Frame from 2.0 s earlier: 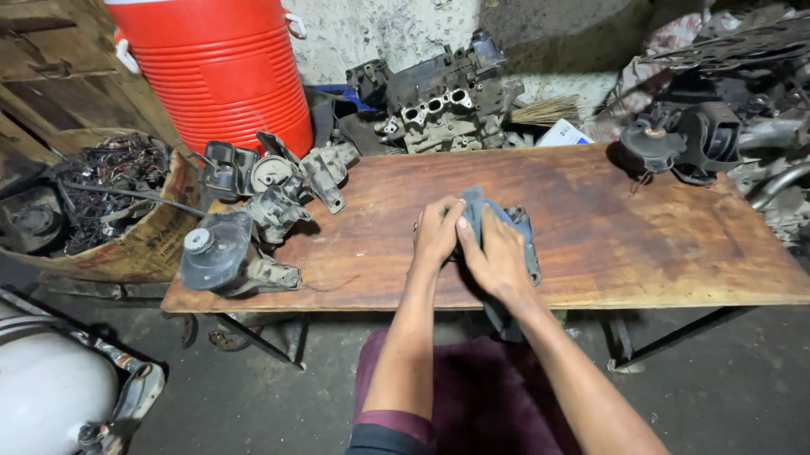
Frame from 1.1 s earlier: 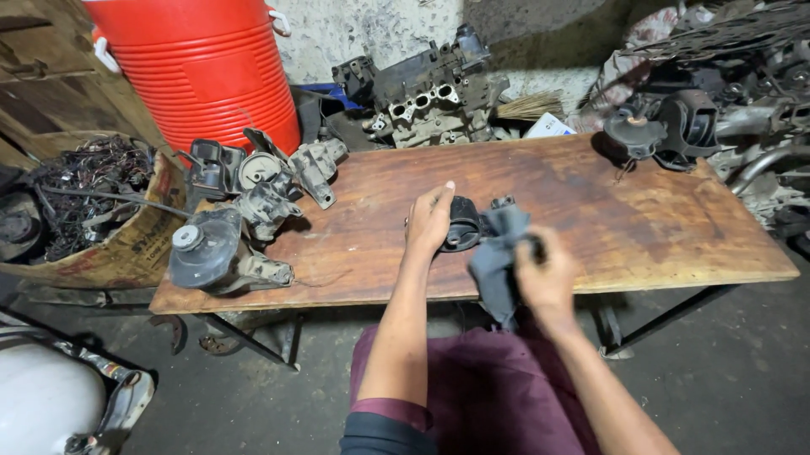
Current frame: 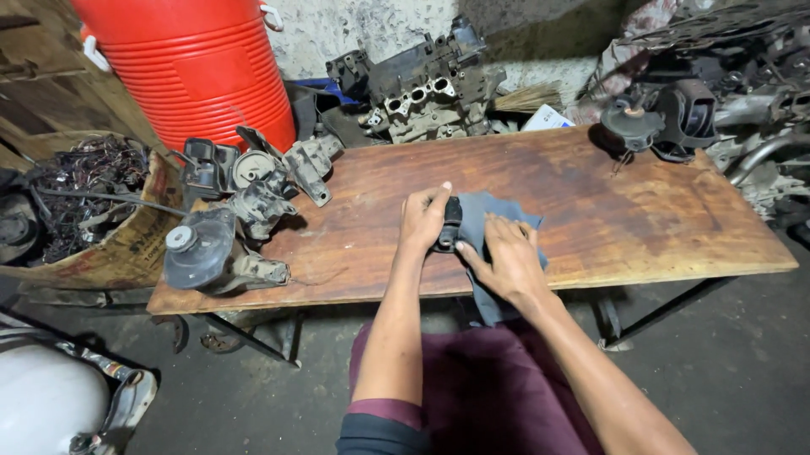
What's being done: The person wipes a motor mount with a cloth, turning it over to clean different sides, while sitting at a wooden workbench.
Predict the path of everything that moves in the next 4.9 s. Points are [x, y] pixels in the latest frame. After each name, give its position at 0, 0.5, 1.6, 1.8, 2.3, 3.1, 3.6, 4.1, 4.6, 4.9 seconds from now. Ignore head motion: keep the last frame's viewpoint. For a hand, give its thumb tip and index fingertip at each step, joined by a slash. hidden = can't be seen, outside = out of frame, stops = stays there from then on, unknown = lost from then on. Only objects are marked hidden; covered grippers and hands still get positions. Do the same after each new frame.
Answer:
black motor mount with bracket: [453, 227] [465, 229] [440, 213] [435, 213] [439, 218] [444, 225] [442, 226] [450, 225] [462, 232] [451, 225]
blue-grey cloth: [496, 243] [546, 268] [468, 243] [499, 246] [508, 243] [512, 253] [513, 254] [514, 247] [547, 268] [528, 259]
left hand: [446, 190]/[449, 210] [431, 176]/[437, 194] [424, 183]/[427, 198] [422, 181]/[416, 191] [426, 178]/[412, 192] [431, 183]/[414, 196] [428, 181]/[418, 196] [426, 183]/[432, 200] [432, 186]/[433, 197] [448, 172]/[438, 179]
right hand: [462, 245]/[484, 220] [595, 236]/[609, 212] [463, 274]/[453, 223] [429, 259]/[433, 215] [446, 243]/[445, 229] [429, 275]/[448, 255] [427, 277]/[449, 260] [473, 251]/[476, 259] [586, 221]/[601, 216] [543, 218]/[560, 194]

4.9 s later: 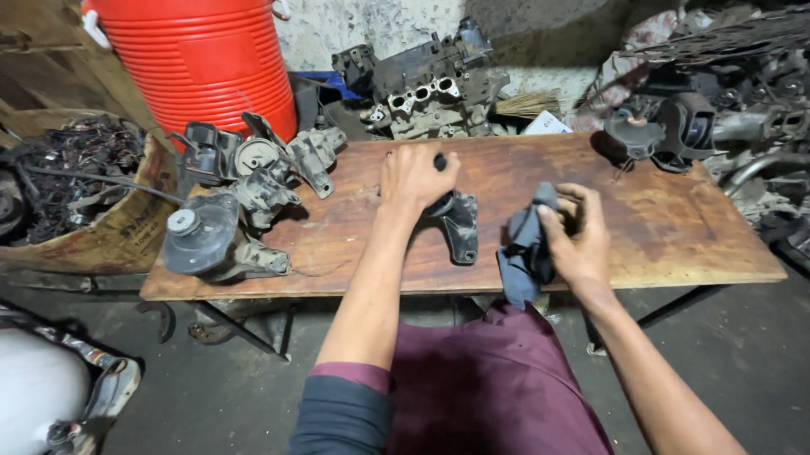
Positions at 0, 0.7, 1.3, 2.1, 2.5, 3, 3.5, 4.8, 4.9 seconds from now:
black motor mount with bracket: [453, 212] [463, 196] [460, 206] [455, 211] [456, 213] [465, 215] [462, 210] [451, 204] [450, 203]
blue-grey cloth: [528, 248] [488, 246] [493, 254] [516, 260] [515, 263] [519, 279] [503, 264] [517, 267] [516, 267]
left hand: [454, 159]/[442, 167] [469, 161]/[457, 159] [456, 172]/[445, 171] [444, 185]/[436, 185] [441, 185]/[434, 186] [444, 185]/[438, 185] [439, 179]/[437, 178] stops
right hand: [545, 209]/[563, 185] [474, 228]/[461, 215] [484, 241]/[487, 237] [470, 243]/[470, 227] [483, 255]/[483, 254] [474, 287]/[481, 262] [476, 279]/[474, 248] [457, 220]/[469, 212] [456, 220]/[471, 214]

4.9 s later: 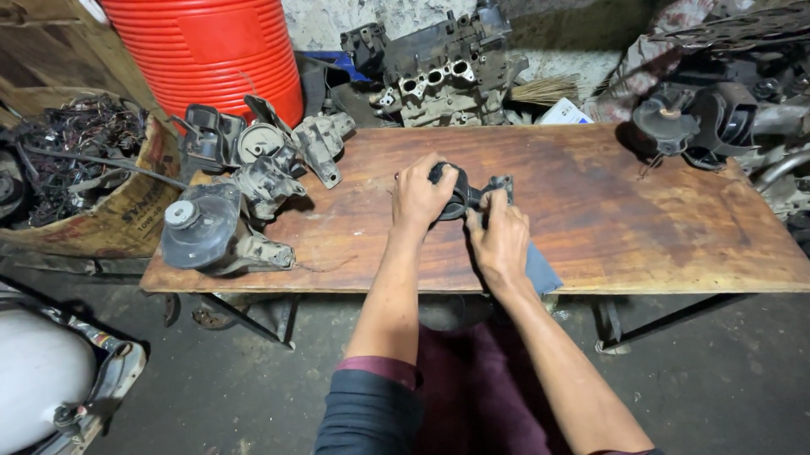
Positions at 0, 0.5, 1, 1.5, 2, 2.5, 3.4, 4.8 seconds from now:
black motor mount with bracket: [464, 197] [463, 196] [461, 196] [472, 202] [477, 201] [486, 191] [481, 192] [489, 193]
blue-grey cloth: [532, 265] [525, 269] [521, 271] [514, 263] [530, 244] [517, 228] [503, 253] [503, 255]
left hand: [451, 168]/[449, 167] [451, 168]/[447, 167] [453, 165]/[453, 169] [448, 163]/[445, 169] [453, 160]/[448, 169] [446, 162]/[446, 172] [451, 161]/[444, 167] [481, 159]/[466, 176]
right hand: [469, 215]/[486, 209] [460, 225]/[468, 219] [467, 226]/[463, 216] [514, 203]/[514, 185] [491, 215]/[484, 189] [486, 228]/[487, 195] [488, 206]/[494, 197] [523, 194]/[518, 184]

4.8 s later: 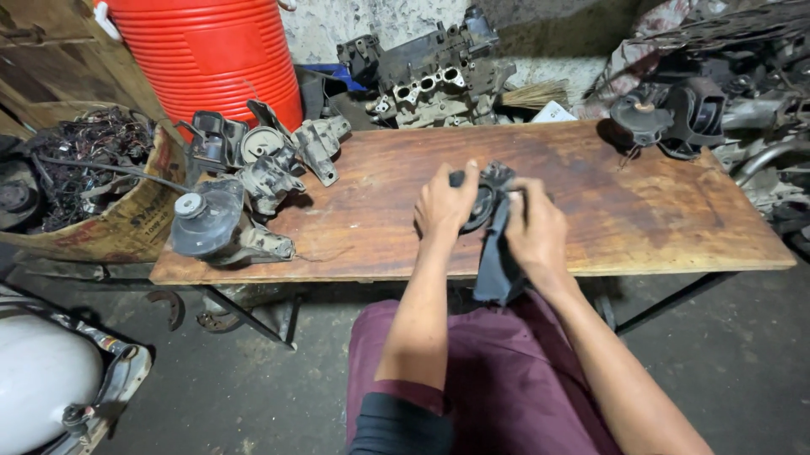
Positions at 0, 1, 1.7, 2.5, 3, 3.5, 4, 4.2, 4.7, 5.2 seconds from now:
black motor mount with bracket: [483, 196] [466, 198] [468, 194] [455, 228] stops
blue-grey cloth: [499, 255] [570, 209] [555, 244] [554, 260] [552, 261] [550, 261] [563, 248] [571, 252] [569, 256] [565, 258]
left hand: [475, 164]/[461, 181] [456, 152]/[441, 164] [443, 166]/[429, 174] [479, 184]/[460, 177] stops
right hand: [517, 196]/[511, 187] [616, 148]/[617, 136] [494, 186]/[507, 183] [479, 228]/[486, 210] [490, 216]/[494, 217] [482, 247]/[472, 234] [505, 259]/[493, 239] [510, 246]/[493, 228] [504, 252]/[483, 238] [492, 256]/[476, 236]

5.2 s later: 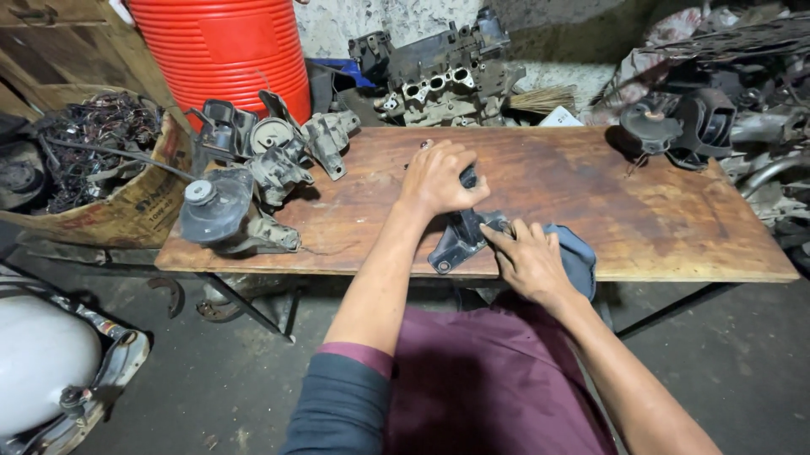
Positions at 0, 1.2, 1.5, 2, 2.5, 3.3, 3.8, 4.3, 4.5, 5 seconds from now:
black motor mount with bracket: [462, 224] [469, 232] [473, 239] stops
blue-grey cloth: [572, 259] [584, 270] [579, 267] [573, 265] [563, 255] [574, 259] [574, 252] [574, 271] [570, 279] [572, 262]
right hand: [499, 255]/[484, 234] [504, 235]/[510, 229] [506, 227]/[512, 227] [494, 228]/[506, 225] [491, 213]/[501, 216] [498, 225]/[511, 223] [502, 212]/[512, 211] [498, 234]/[507, 237] [495, 244]/[506, 249] [494, 249]/[503, 234]

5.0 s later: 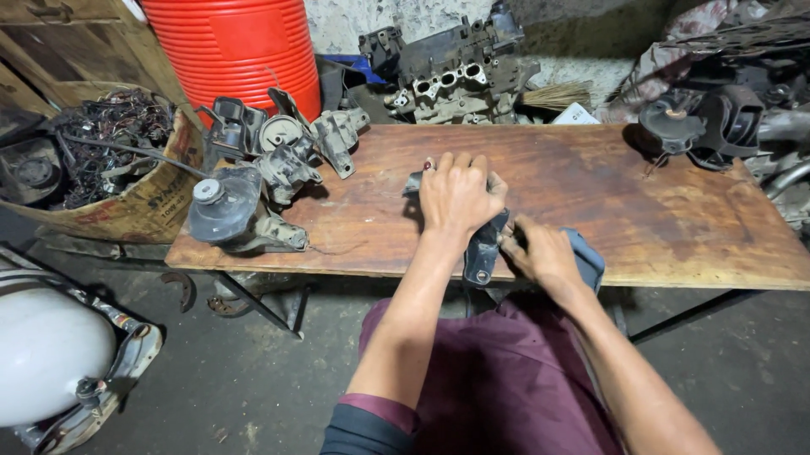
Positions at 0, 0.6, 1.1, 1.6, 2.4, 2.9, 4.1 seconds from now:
black motor mount with bracket: [483, 233] [483, 231] [484, 232] [484, 231] [481, 228] [480, 232] [494, 219]
blue-grey cloth: [583, 259] [585, 258] [584, 261] [581, 275] [580, 267] [587, 280] [555, 276]
left hand: [490, 180]/[479, 173] [489, 179]/[479, 170] [490, 180]/[477, 171] [486, 179]/[474, 171] [488, 178]/[473, 167] [470, 179]/[460, 185] [426, 158]/[451, 173]
right hand: [503, 245]/[512, 230] [504, 246]/[508, 239] [505, 252]/[509, 247] [518, 236]/[514, 232] [515, 250]/[504, 239] [534, 233]/[528, 219] [545, 208]/[548, 193]

